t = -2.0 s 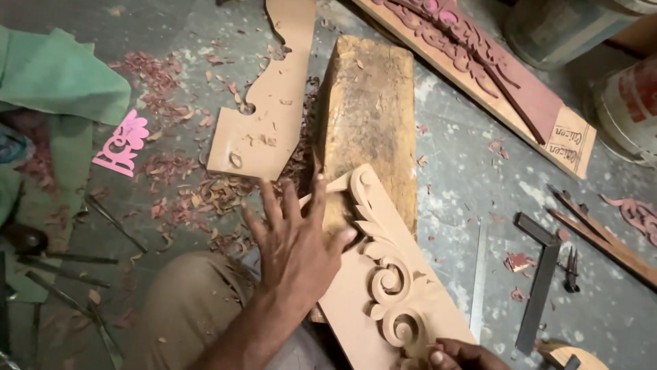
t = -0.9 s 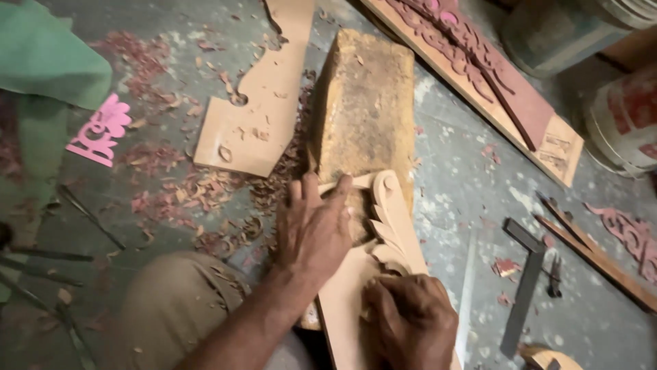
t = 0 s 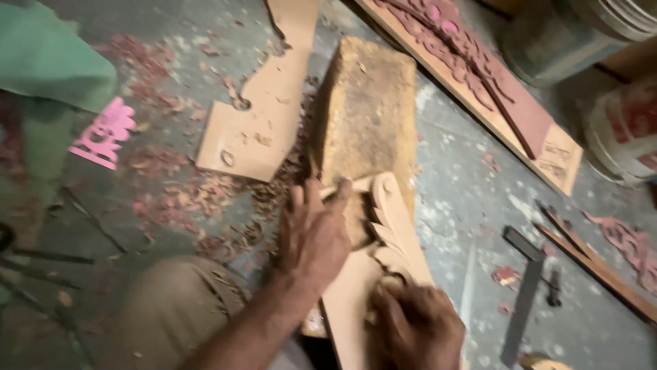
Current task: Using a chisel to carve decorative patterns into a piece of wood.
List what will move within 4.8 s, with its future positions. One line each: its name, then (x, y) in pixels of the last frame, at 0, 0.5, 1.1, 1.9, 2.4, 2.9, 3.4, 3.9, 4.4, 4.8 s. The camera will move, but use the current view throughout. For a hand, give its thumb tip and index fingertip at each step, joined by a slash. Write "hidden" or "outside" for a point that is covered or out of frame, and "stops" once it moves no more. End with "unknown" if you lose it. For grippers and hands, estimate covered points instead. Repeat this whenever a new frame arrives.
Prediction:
tan wooden panel with carved scrollwork: (374, 288) (375, 282) (377, 277) (380, 280) (382, 284) (375, 275) (378, 282) (378, 279) (387, 301) (379, 288)
small piece of sandpaper: hidden hidden hidden hidden hidden hidden hidden hidden (432, 319) (379, 298)
left hand: (336, 220)/(344, 181) (344, 219)/(349, 182) (348, 215)/(354, 177) stops
right hand: (387, 294)/(394, 290) (384, 288)/(390, 285) (385, 284)/(393, 281) (386, 282)/(391, 283) (393, 288)/(398, 294) (380, 289)/(389, 283) (382, 288)/(388, 282) (381, 285)/(389, 277) (436, 320)/(438, 320) (386, 299)/(389, 290)

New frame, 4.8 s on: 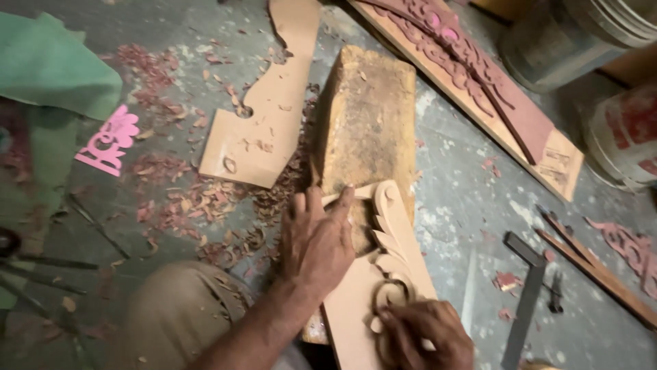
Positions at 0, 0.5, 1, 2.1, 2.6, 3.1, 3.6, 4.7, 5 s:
tan wooden panel with carved scrollwork: (380, 300) (372, 285) (367, 297) (365, 291) (380, 287) (400, 298) (406, 299) (419, 284) (416, 278)
small piece of sandpaper: (380, 311) hidden hidden hidden (387, 289) (382, 297) (397, 288) (408, 290) (406, 285)
left hand: (347, 225)/(348, 187) (341, 225)/(342, 187) (338, 226)/(339, 189) (337, 225)/(338, 187) (336, 231)/(330, 192) (362, 278)/(376, 232) (369, 296)/(368, 242) (374, 322)/(355, 263) (377, 334)/(356, 278)
right hand: (387, 312)/(390, 303) (376, 301)/(382, 295) (375, 302)/(380, 297) (371, 300)/(377, 295) (377, 296)/(384, 293) (382, 304)/(390, 304) (394, 303)/(404, 301) (406, 289)/(415, 292) (405, 287)/(413, 288)

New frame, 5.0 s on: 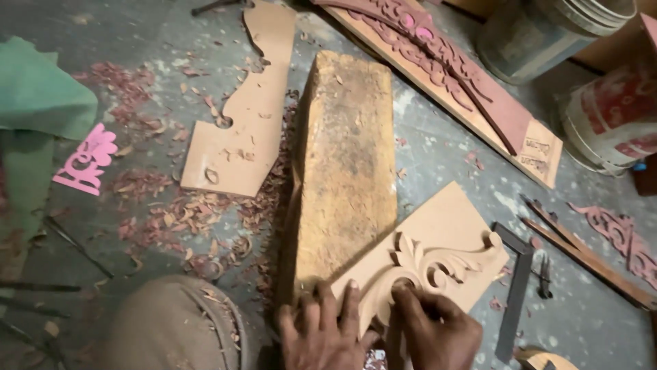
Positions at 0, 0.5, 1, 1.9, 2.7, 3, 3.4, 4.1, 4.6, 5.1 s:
small piece of sandpaper: (400, 285) (399, 288) (405, 303) (403, 290) (396, 287) (391, 290) (445, 343) (401, 312) (391, 299) (393, 287)
left hand: (375, 335)/(352, 281) (375, 343)/(349, 287) (380, 357)/(347, 300) (374, 362)/(345, 306) (371, 359)/(343, 305) (372, 362)/(344, 307) (371, 368)/(343, 307) (370, 364)/(345, 308) (363, 357)/(340, 303) (368, 356)/(345, 303)
right hand: (400, 287)/(408, 287) (399, 289)/(407, 292) (411, 312)/(420, 303) (406, 297)/(418, 296) (404, 299)/(410, 301) (404, 300)/(410, 303) (446, 348)/(452, 345) (397, 306)/(404, 305) (393, 303)/(400, 299) (399, 302)/(409, 298)

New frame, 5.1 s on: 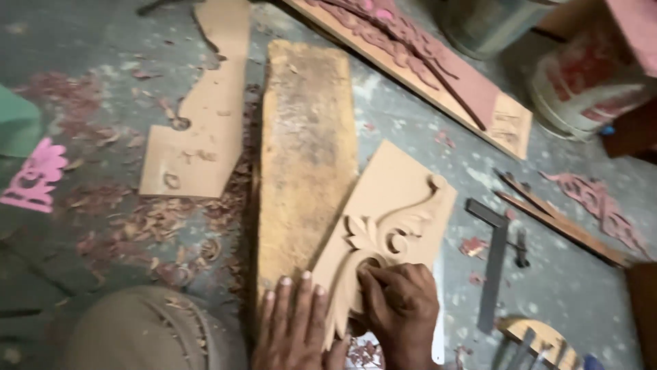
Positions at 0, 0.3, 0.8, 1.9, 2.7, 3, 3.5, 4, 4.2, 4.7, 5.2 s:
tan wooden panel with carved scrollwork: (378, 252) (379, 254) (381, 253) (327, 289) (326, 299) (322, 296) (321, 297) (329, 293) (325, 283) (321, 240) (316, 230)
small piece of sandpaper: (364, 269) (367, 268) (402, 306) (380, 311) (356, 299) (359, 287) (359, 282) (381, 295) (381, 295) (350, 271) hidden
left hand: (348, 339)/(320, 290) (345, 336)/(319, 288) (341, 334)/(317, 284) (321, 310)/(284, 244) (350, 212)/(344, 174) (350, 211)/(344, 173) (350, 211)/(343, 172) (310, 268)/(263, 219) (266, 298)/(251, 280) (310, 185)/(300, 172) (305, 179)/(302, 175)
right hand: (372, 283)/(381, 278) (371, 280)/(379, 274) (397, 312)/(403, 308) (386, 312)/(387, 317) (361, 293)/(365, 290) (362, 292)/(367, 293) (365, 286)/(368, 282) (383, 297)/(383, 296) (384, 297)/(384, 296) (356, 278)/(360, 276) (328, 252)/(335, 246)

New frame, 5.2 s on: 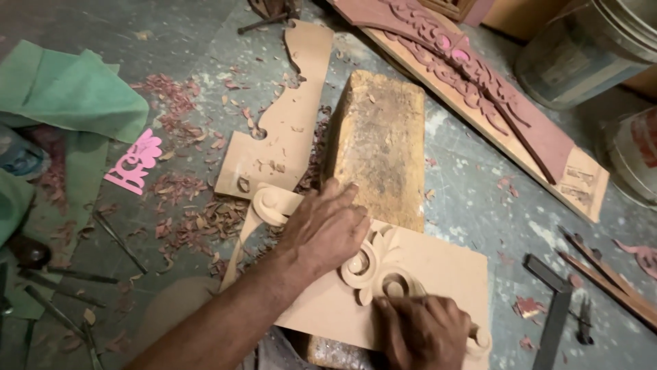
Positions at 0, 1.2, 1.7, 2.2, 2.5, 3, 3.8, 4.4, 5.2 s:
right hand: (385, 301)/(393, 297) (380, 296)/(391, 293) (380, 296)/(393, 290) (380, 293)/(392, 292) (384, 289)/(396, 288) (382, 287)/(390, 289) (379, 286)/(390, 285) (382, 279)/(393, 281) (406, 309)/(415, 309)

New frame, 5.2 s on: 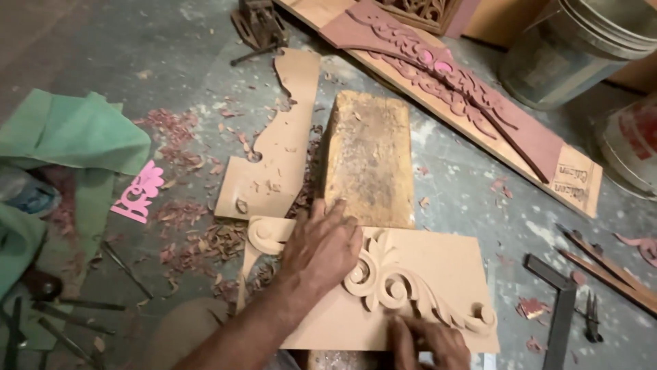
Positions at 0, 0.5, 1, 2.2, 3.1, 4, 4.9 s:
tan wooden panel with carved scrollwork: (372, 286) (373, 288) (376, 291) (376, 329) (373, 334) (396, 351) (396, 347)
small piece of sandpaper: hidden hidden (428, 325) (401, 326) (396, 311) (450, 368) (407, 326)
left hand: (357, 232)/(350, 221) (359, 234)/(351, 222) (358, 238)/(348, 227) (388, 251)/(385, 219) (387, 248)/(383, 215) (344, 278)/(333, 236) (363, 245)/(348, 214)
right hand: (400, 317)/(408, 316) (385, 296)/(395, 295) (428, 328)/(436, 330) (404, 329)/(414, 326) (401, 320)/(413, 317) (456, 366)/outside (404, 328)/(414, 329)

